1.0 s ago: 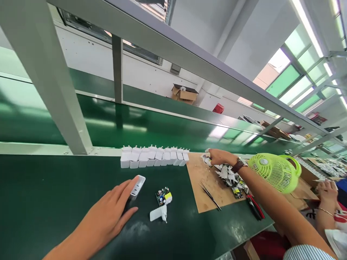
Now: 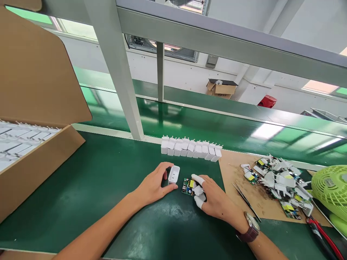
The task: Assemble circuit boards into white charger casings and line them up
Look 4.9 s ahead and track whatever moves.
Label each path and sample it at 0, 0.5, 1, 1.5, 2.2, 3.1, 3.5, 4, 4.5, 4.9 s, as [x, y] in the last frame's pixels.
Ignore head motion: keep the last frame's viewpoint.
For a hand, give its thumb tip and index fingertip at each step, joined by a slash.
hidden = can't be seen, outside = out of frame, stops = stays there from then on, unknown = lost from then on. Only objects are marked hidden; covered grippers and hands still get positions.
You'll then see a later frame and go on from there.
white charger casing: [173, 175] [176, 177] [178, 178] [178, 178] [179, 179] [179, 181] [182, 181] [177, 185] [179, 185] [187, 181]
circuit board with white plug cap: [190, 188] [192, 179] [188, 181] [188, 180] [188, 180] [179, 176] [180, 179] [174, 185] [176, 185] [184, 168]
left hand: [175, 185]/[173, 166] [176, 186]/[179, 167] [179, 185]/[183, 168] [178, 185]/[183, 167] [180, 187]/[184, 168] [173, 181]/[176, 161] [179, 185]/[176, 158] [180, 186]/[184, 175] [180, 186]/[182, 176] [185, 193]/[181, 165]
right hand: [199, 198]/[191, 177] [199, 188]/[194, 170] [197, 192]/[194, 171] [197, 193]/[195, 170] [197, 192]/[194, 169] [184, 191]/[178, 178] [190, 188]/[181, 179] [188, 191]/[182, 180] [187, 191]/[183, 178] [192, 175]/[184, 177]

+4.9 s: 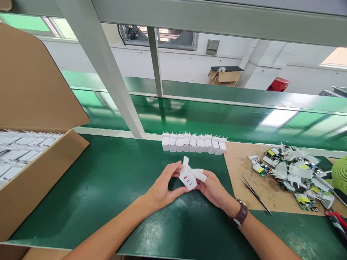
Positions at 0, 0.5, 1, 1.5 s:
white charger casing: [188, 178] [188, 175] [190, 187] [188, 185]
circuit board with white plug cap: [185, 165] [187, 173] [190, 184] [188, 180]
left hand: [187, 190]/[181, 162] [179, 178]/[184, 166] [190, 204]/[191, 197] [191, 200]/[196, 188]
right hand: [193, 172]/[186, 174] [189, 184]/[192, 167] [186, 192]/[190, 167] [183, 194]/[186, 164]

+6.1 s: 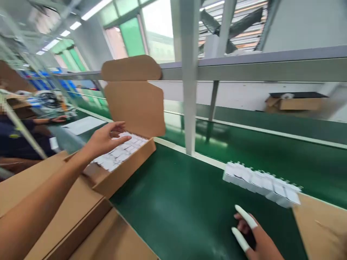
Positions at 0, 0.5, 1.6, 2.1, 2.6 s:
bunch of assembled white chargers: [234, 173] [235, 170] [175, 139] [95, 173] hidden
left hand: [135, 139]/[127, 125] [250, 187]/[255, 165] [179, 156]/[169, 118] [100, 172]/[98, 160] [131, 149]/[124, 132]
right hand: [238, 231]/[234, 214] [246, 232]/[242, 207] unknown

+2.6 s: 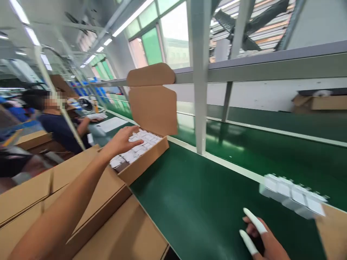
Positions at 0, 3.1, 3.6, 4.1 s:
bunch of assembled white chargers: [285, 194] [116, 163] hidden hidden
left hand: [146, 143]/[141, 129] [122, 177]/[123, 154] [127, 170]/[123, 168] [206, 176]/[209, 171]

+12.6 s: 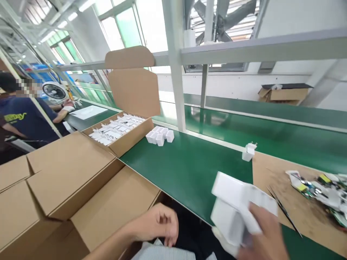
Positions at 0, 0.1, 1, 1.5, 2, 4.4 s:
bunch of empty white casings: [241, 209] [202, 183] [143, 147] [145, 149] [147, 147] hidden
left hand: [179, 231]/[177, 234] [163, 198]/[166, 180] [134, 155]/[139, 134] [131, 129]/[144, 131] [142, 120]/[155, 123] unknown
right hand: [219, 222]/[219, 205] [190, 197]/[193, 188] [152, 162]/[162, 138] [152, 157]/[160, 141] [165, 139]/[168, 135] outside

